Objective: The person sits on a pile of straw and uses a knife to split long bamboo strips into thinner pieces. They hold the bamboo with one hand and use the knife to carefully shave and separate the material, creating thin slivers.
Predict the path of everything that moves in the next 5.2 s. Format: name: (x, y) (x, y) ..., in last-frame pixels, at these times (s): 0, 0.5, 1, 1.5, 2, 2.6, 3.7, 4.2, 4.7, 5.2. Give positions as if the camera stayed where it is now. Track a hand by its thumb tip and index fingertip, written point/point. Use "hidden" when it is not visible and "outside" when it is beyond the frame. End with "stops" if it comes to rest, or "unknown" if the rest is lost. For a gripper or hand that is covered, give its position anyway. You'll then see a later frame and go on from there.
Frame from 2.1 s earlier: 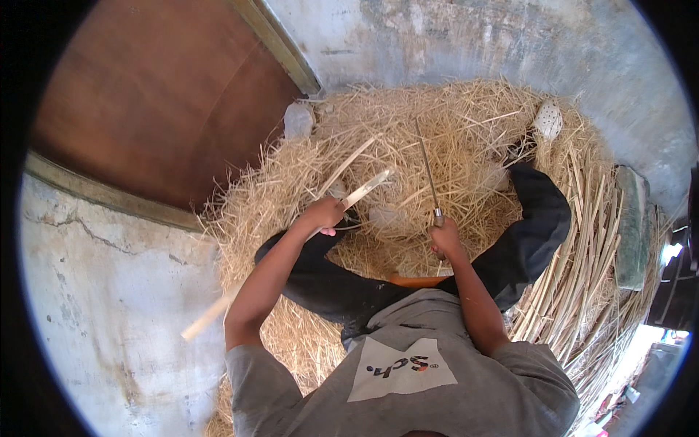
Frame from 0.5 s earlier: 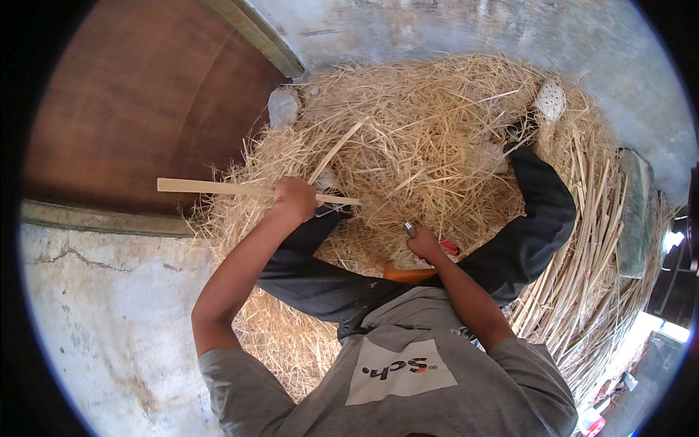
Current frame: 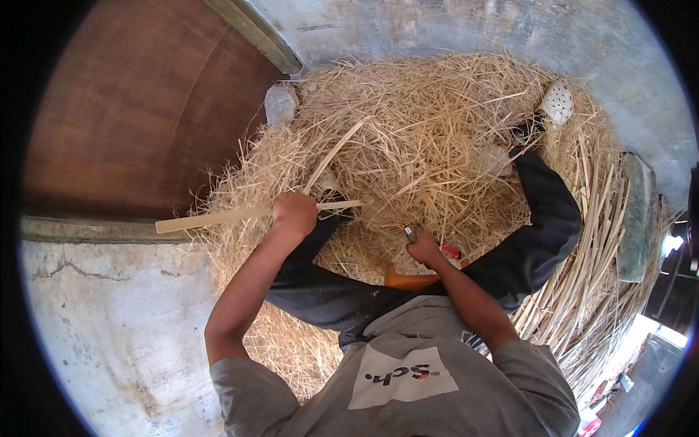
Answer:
flat pale bamboo strip: (260, 213) (254, 220) (271, 191) (261, 201) (256, 213) (258, 212) (259, 199) (264, 207) (263, 227) (258, 230)
long steel knife: (395, 216) (402, 224) (398, 218) (402, 215) (391, 198) (387, 210) (404, 218) (410, 222) (392, 226) (365, 220)
left hand: (317, 212)/(303, 211) (308, 212)/(296, 211) (321, 198)/(316, 195) (308, 201)/(304, 197) (301, 210)/(297, 207) (306, 209)/(299, 206) (308, 205)/(304, 201) (306, 206)/(302, 203) (310, 218)/(304, 217) (313, 219)/(302, 221)
right hand: (410, 244)/(412, 241) (430, 251)/(431, 245) (424, 246)/(426, 243) (428, 243)/(429, 240) (419, 239)/(421, 238) (422, 244)/(424, 240) (433, 247)/(437, 246) (436, 245)/(437, 240) (413, 256)/(414, 251) (395, 258)/(396, 254)

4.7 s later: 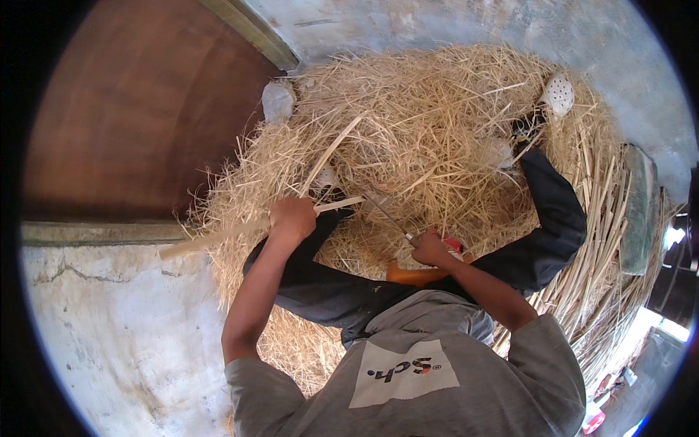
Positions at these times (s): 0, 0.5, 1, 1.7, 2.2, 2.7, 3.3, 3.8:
long steel knife: (393, 221) (366, 215) (372, 218) (364, 219) (372, 211) (381, 215) (352, 207) (392, 215)
right hand: (416, 251)/(416, 245) (396, 253)/(398, 249) (393, 251)/(394, 242) (383, 249)/(383, 245) (388, 249)/(390, 245) (390, 246)/(392, 237) (382, 245)/(385, 242) (406, 239)/(410, 239)

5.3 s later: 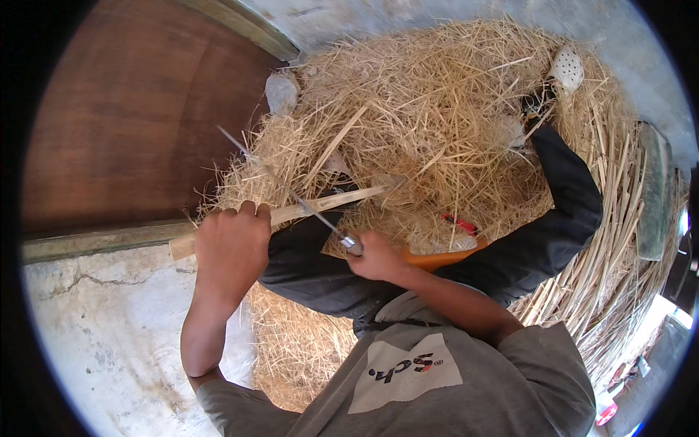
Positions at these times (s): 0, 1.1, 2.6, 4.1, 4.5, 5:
flat pale bamboo strip: (295, 211) (301, 229) (294, 201) (285, 197) (280, 212) (287, 213)
long steel knife: (305, 205) (291, 218) (337, 210) (311, 211) (299, 221) (304, 207)
left hand: (262, 232)/(257, 219) (269, 246)/(269, 241) (257, 219)/(257, 207) (243, 216)/(240, 205) (248, 232)/(245, 220) (259, 235)/(256, 221)
right hand: (350, 256)/(350, 247) (356, 272)/(354, 260) (374, 244)/(374, 233) (368, 251)/(364, 244) (360, 256)/(358, 245) (356, 268)/(355, 256)

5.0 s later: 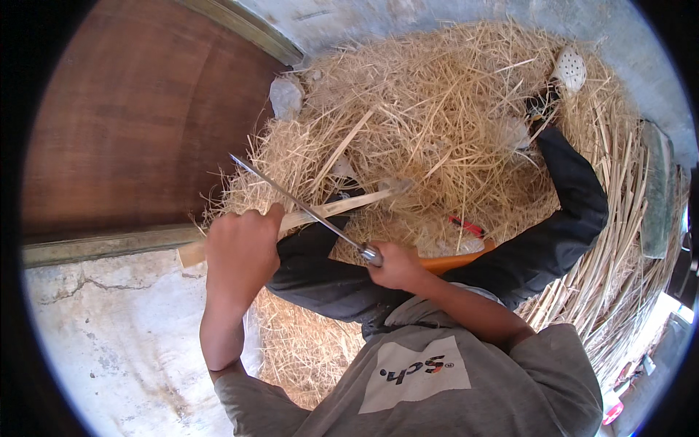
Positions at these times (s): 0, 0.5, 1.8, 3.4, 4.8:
long steel knife: (312, 213) (295, 216) (306, 220) (361, 210) (381, 205)
left hand: (268, 242)/(265, 227) (271, 228)/(267, 204) (252, 227)/(247, 210) (253, 226)/(247, 213) (253, 230)/(246, 216)
right hand: (365, 273)/(364, 261) (362, 267)/(360, 255) (362, 254)/(361, 244) (400, 238)/(400, 233) (419, 235)/(416, 229)

